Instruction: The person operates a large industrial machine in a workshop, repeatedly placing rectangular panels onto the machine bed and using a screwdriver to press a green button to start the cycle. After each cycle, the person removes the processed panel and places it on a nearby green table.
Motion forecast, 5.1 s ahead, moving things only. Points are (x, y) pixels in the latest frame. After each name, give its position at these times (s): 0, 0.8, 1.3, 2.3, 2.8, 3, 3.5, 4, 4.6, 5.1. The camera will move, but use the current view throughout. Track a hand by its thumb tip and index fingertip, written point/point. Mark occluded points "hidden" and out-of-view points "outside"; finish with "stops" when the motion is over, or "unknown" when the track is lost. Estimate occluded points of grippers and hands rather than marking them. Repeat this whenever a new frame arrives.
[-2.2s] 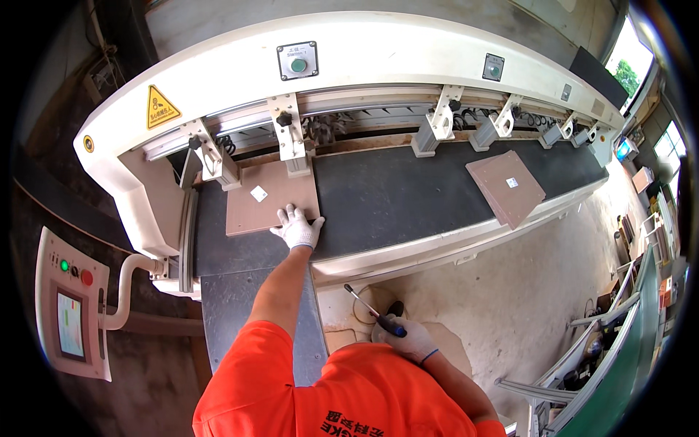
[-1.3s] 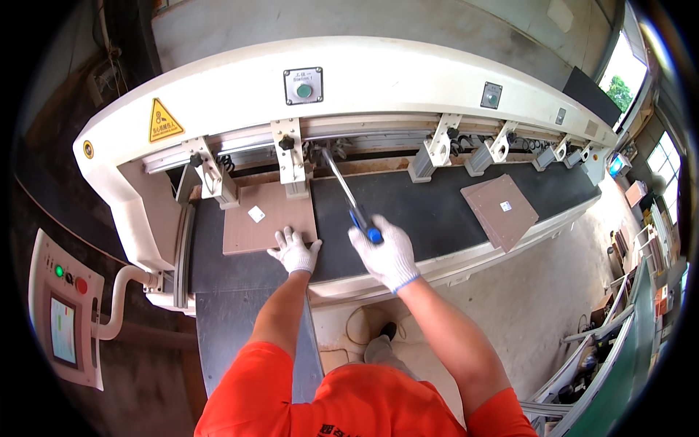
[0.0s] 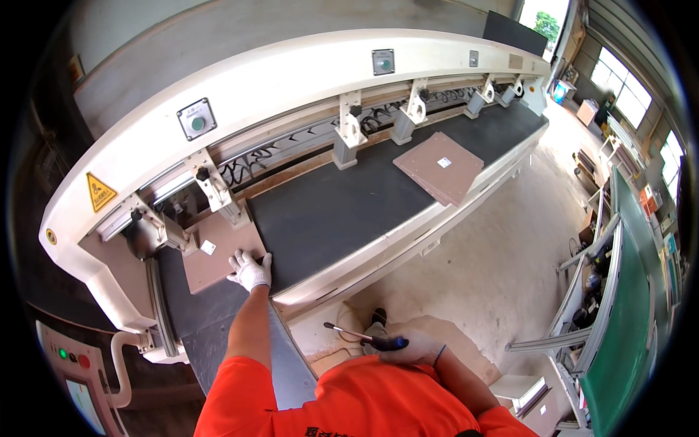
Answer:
blue-handled air blow gun: (378, 342) (374, 347) (365, 346) (374, 329) (366, 335) (373, 328) (367, 335) (363, 336) (370, 333) (370, 335)
right hand: (381, 356)/(387, 354) (378, 361)/(381, 354) (369, 359)/(375, 352) (373, 345)/(383, 343) (368, 348)/(379, 347) (372, 340)/(381, 342) (367, 349)/(377, 346) (365, 349)/(374, 348) (370, 345)/(380, 347) (371, 347)/(379, 347)

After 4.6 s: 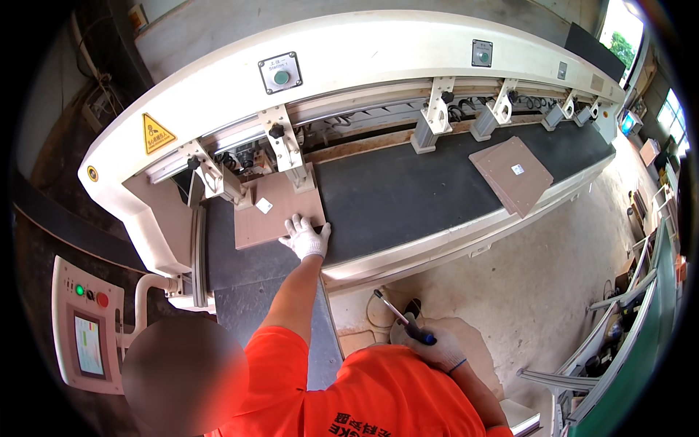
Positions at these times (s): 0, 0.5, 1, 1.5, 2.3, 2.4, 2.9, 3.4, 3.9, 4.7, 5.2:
blue-handled air blow gun: (411, 327) (410, 328) (408, 324) (399, 323) (399, 279) (394, 268) (347, 147) (357, 178) (460, 305) (477, 322) (413, 345)
brown panel with white label: (277, 208) (278, 208) (277, 210) (290, 248) (286, 204) (284, 204) (280, 204) stops
left hand: (327, 227)/(307, 220) (329, 225)/(304, 219) (326, 231)/(305, 223) (257, 296)/(249, 279) (283, 240)/(278, 219) (289, 240)/(281, 218) (337, 223)/(320, 207) (334, 223)/(317, 207) (334, 232)/(319, 216) (334, 243)/(326, 232) (343, 247)/(334, 233)
right hand: (408, 339)/(415, 342) (408, 341)/(414, 342) (406, 338)/(415, 337) (397, 336)/(406, 332) (394, 295)/(406, 295) (389, 284)/(402, 282) (336, 165)/(355, 161) (349, 195)/(369, 199) (443, 318)/(446, 329) (465, 323)/(464, 337) (415, 362)/(422, 361)

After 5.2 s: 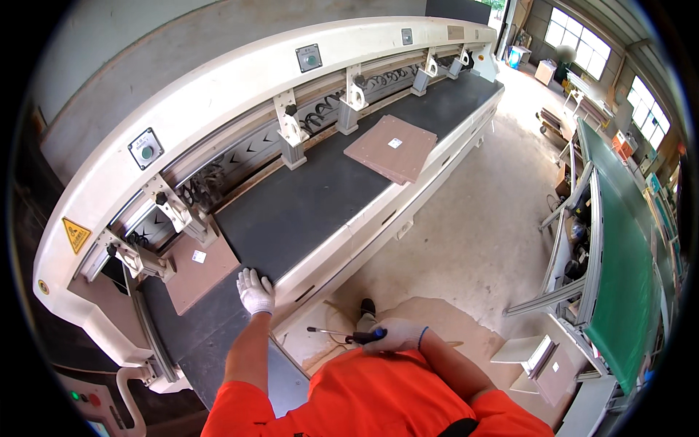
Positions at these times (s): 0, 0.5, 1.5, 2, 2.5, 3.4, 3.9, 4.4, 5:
blue-handled air blow gun: (358, 338) (401, 281) (358, 327) (352, 326) (348, 324) (397, 290) (382, 309) (374, 308) (410, 277)
brown panel with white label: (198, 268) (198, 268) (198, 268) (198, 268) (198, 268) (199, 263) (201, 262) (227, 248) (306, 227)
left hand: (264, 279)/(252, 271) (265, 279)/(253, 270) (269, 278)/(255, 269) (270, 278)/(256, 269) (216, 282)/(200, 281) (195, 289)/(174, 297) (195, 289)/(174, 293) (225, 281)/(200, 285) (307, 260)/(305, 257)
right hand: (367, 352)/(377, 349) (389, 290)/(394, 301) (360, 342)/(366, 342) (354, 341)/(360, 338) (349, 337)/(357, 336) (389, 302)/(395, 309) (378, 324)/(387, 325) (374, 322)/(383, 323) (409, 287)/(413, 293)

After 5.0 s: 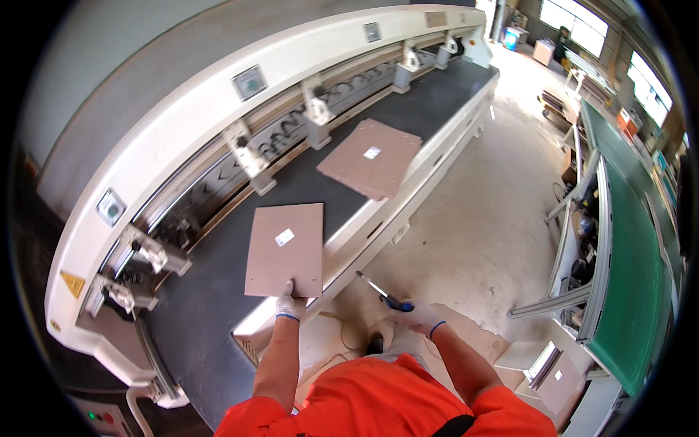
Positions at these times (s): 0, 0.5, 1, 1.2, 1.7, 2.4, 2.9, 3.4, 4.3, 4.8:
blue-handled air blow gun: (391, 302) (457, 300) (469, 347) (469, 362) (467, 414) outside outside outside (424, 384) (381, 342)
brown panel with white label: (286, 249) (352, 188) (380, 157) stops
brown panel with white label: hidden hidden hidden hidden hidden hidden hidden hidden outside (208, 323)
left hand: (290, 281)/(289, 277) (336, 212)/(340, 210) (376, 242)/(378, 247) (356, 292)/(355, 294) (371, 425)/(375, 426) outside unknown
right hand: (388, 313)/(394, 317) (456, 314)/(456, 318) (465, 362)/(465, 366) (472, 376)/(477, 373) (483, 416)/(482, 407) outside outside outside (431, 397)/(428, 388) (382, 356)/(385, 351)

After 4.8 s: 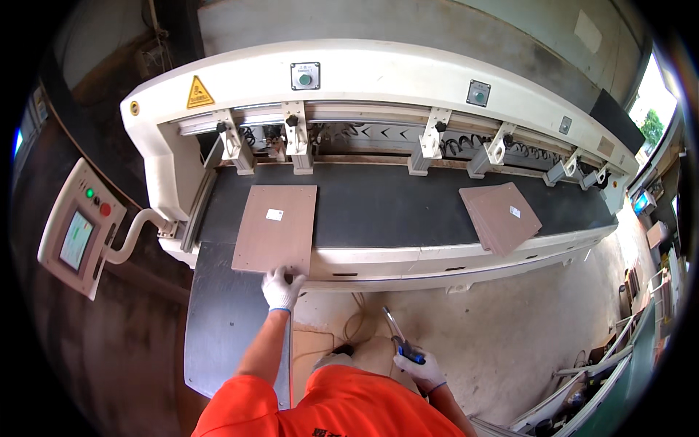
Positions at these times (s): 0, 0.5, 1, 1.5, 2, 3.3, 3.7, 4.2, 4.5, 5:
blue-handled air blow gun: (404, 347) (382, 278) (325, 130) (365, 317) (430, 364) (555, 373) (562, 349) (587, 338) (593, 335) (584, 324)
brown panel with white label: (276, 227) (267, 197) (267, 195) (300, 200) hidden hidden hidden hidden hidden hidden
left hand: (304, 277)/(290, 268) (299, 241)/(281, 217) (300, 241)/(281, 217) (310, 236)/(298, 210) (419, 320)/(421, 301) (561, 350)/(554, 353) (553, 322)/(550, 325) (588, 322)/(585, 323) (592, 322)/(590, 322) (565, 307)/(562, 308)
right hand: (396, 358)/(398, 356) (373, 286)/(381, 286) (320, 141)/(333, 148) (361, 320)/(373, 328) (416, 376)/(417, 371) (563, 378)/(554, 387) (578, 358)/(573, 361) (589, 351)/(587, 350) (596, 347)/(594, 347) (583, 333)/(581, 333)

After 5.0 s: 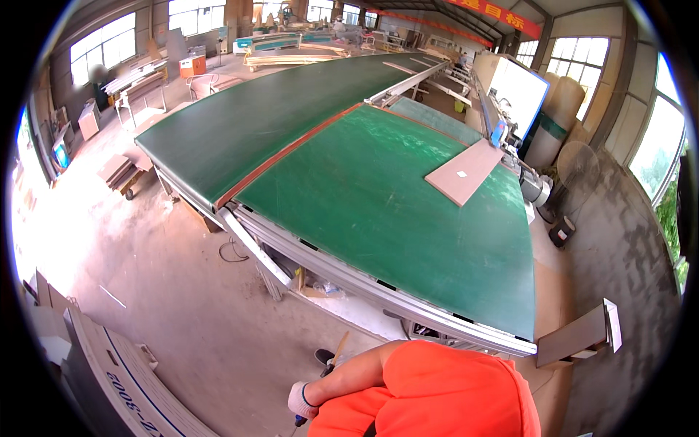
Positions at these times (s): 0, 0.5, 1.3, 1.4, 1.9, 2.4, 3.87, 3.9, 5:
blue-handled air blow gun: (298, 422) (321, 430) outside outside hidden hidden hidden hidden hidden
left hand: (275, 432)/outside outside outside outside (522, 436)/(523, 433) unknown
right hand: (314, 415)/(307, 410) (333, 422)/(326, 418) outside outside unknown

